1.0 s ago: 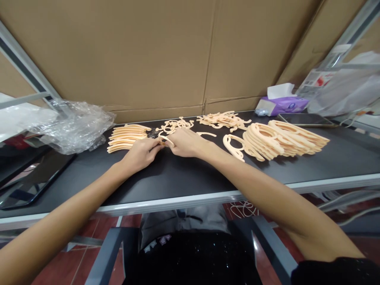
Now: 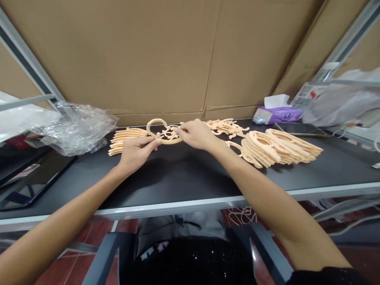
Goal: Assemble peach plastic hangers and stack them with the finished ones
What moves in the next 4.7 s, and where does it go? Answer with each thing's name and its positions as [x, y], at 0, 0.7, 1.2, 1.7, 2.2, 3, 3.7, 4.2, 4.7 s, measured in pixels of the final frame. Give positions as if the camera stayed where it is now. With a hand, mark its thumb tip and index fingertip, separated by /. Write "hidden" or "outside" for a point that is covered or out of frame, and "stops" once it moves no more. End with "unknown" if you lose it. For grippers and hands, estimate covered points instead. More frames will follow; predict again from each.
peach plastic hanger with hook: [160, 137] [128, 130] [133, 134] [139, 135] [149, 147] [160, 150] [165, 149] [164, 149] [159, 141]
curved peach hanger arm: hidden hidden [149, 148] [152, 147] [164, 149] [183, 152] [176, 153] [175, 155] [172, 148]
left hand: [160, 141]/[160, 148] [117, 110]/[132, 125] [121, 109]/[141, 134] [136, 123]/[147, 137] [156, 155]/[152, 150] [170, 164]/[160, 161] [169, 156]/[163, 155] [167, 156]/[164, 154] [162, 148]/[162, 146]
right hand: [177, 129]/[181, 138] [165, 135]/[165, 140] [154, 152]/[146, 150] [155, 152]/[150, 146] [154, 153]/[152, 157] [192, 152]/[187, 151] [175, 152]/[176, 157] [172, 154]/[170, 158] [173, 145]/[170, 149]

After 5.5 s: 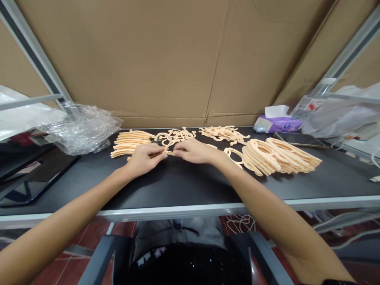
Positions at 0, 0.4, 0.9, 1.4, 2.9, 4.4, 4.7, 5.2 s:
left hand: [166, 155]/[164, 158] [167, 154]/[163, 161] [167, 154]/[169, 153] [167, 151]/[168, 152] [166, 154]/[167, 154] [167, 157]/[170, 156] [165, 154]/[167, 154] [163, 155]/[166, 155]

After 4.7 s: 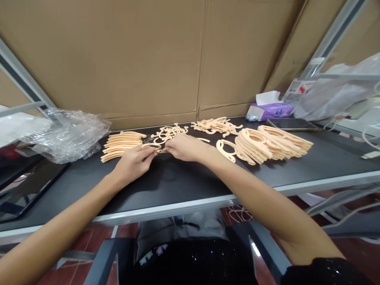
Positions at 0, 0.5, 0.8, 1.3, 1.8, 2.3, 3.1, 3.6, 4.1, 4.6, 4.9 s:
peach plastic hanger with hook: [157, 149] [157, 150] [156, 150] [157, 152] [158, 152] [160, 154] [160, 154] [157, 147] [156, 134] [163, 150] [165, 153]
curved peach hanger arm: [166, 151] [166, 152] [164, 152] [165, 154] [166, 154] [167, 155] [168, 155] [169, 152] [167, 142] [173, 156] [187, 161]
left hand: [156, 153]/[158, 153] [154, 154]/[158, 154] [154, 155]/[158, 154] [154, 157]/[159, 155] [156, 158]/[161, 157] [157, 159]/[161, 158] [157, 160]/[160, 160] [156, 153]/[158, 154] [145, 139]/[150, 144] [160, 159]/[157, 163] [160, 161]/[156, 166]
right hand: [166, 149]/[170, 154] [166, 150]/[171, 153] [165, 151]/[170, 154] [167, 152]/[171, 155] [170, 152]/[172, 155] [171, 153]/[173, 157] [169, 153]/[174, 157] [166, 156]/[170, 158] [162, 143]/[164, 145] [171, 155]/[179, 158] [171, 160]/[181, 161]

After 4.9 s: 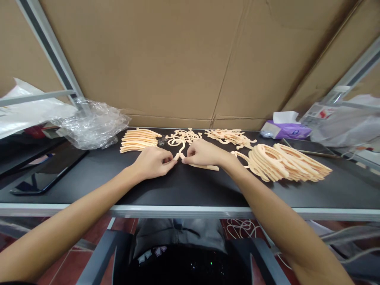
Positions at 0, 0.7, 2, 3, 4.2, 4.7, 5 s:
curved peach hanger arm: [200, 165] [198, 167] [207, 169] [203, 167] [193, 165] stops
small wavy peach hanger end piece: [215, 147] [215, 147] [204, 148] [203, 148] [206, 147] stops
left hand: [175, 161]/[169, 165] [175, 159]/[170, 162] [207, 169]/[209, 167] [200, 166]/[201, 170] [131, 188]/[131, 169] stops
right hand: [184, 162]/[194, 165] [225, 138]/[223, 137] [202, 148]/[200, 150] [203, 149]/[201, 151] [214, 192]/[217, 173] [214, 192]/[217, 174] [221, 182]/[215, 177]

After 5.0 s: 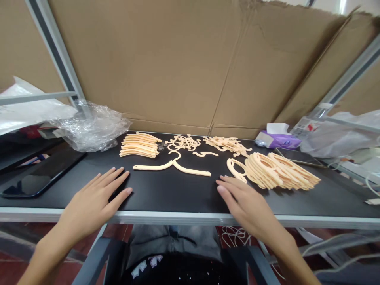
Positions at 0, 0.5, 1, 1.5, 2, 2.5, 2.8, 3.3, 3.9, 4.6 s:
peach plastic hanger with hook: [173, 162] [173, 162] [173, 161] [165, 157] [157, 160] [159, 158] stops
small wavy peach hanger end piece: [205, 154] [202, 155] [203, 152] [208, 149] [206, 166] stops
left hand: [130, 192]/[129, 173] [131, 190]/[130, 173] [202, 173]/[200, 167] [195, 168]/[194, 170] [189, 167]/[188, 170] [187, 169]/[190, 170] [187, 169]/[189, 171] [189, 170]/[190, 171] stops
right hand: [220, 188]/[214, 183] [198, 155]/[198, 157] [202, 150]/[202, 154] [207, 136]/[206, 143] [199, 162]/[203, 168] [200, 163]/[203, 166] [200, 165]/[203, 169] stops

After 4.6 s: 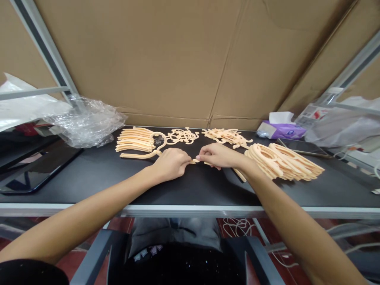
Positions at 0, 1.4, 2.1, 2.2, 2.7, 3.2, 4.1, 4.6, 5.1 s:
small wavy peach hanger end piece: [204, 162] [194, 161] [195, 160] [196, 160] [199, 157] [203, 157] [196, 157] [197, 158] [205, 147]
right hand: [197, 159]/[203, 162] [195, 160]/[200, 163] [197, 156]/[201, 162] [198, 156]/[199, 160] [200, 150]/[200, 158] [202, 146]/[201, 155] [196, 156]/[196, 159] [195, 156]/[197, 160] [198, 155]/[202, 153]

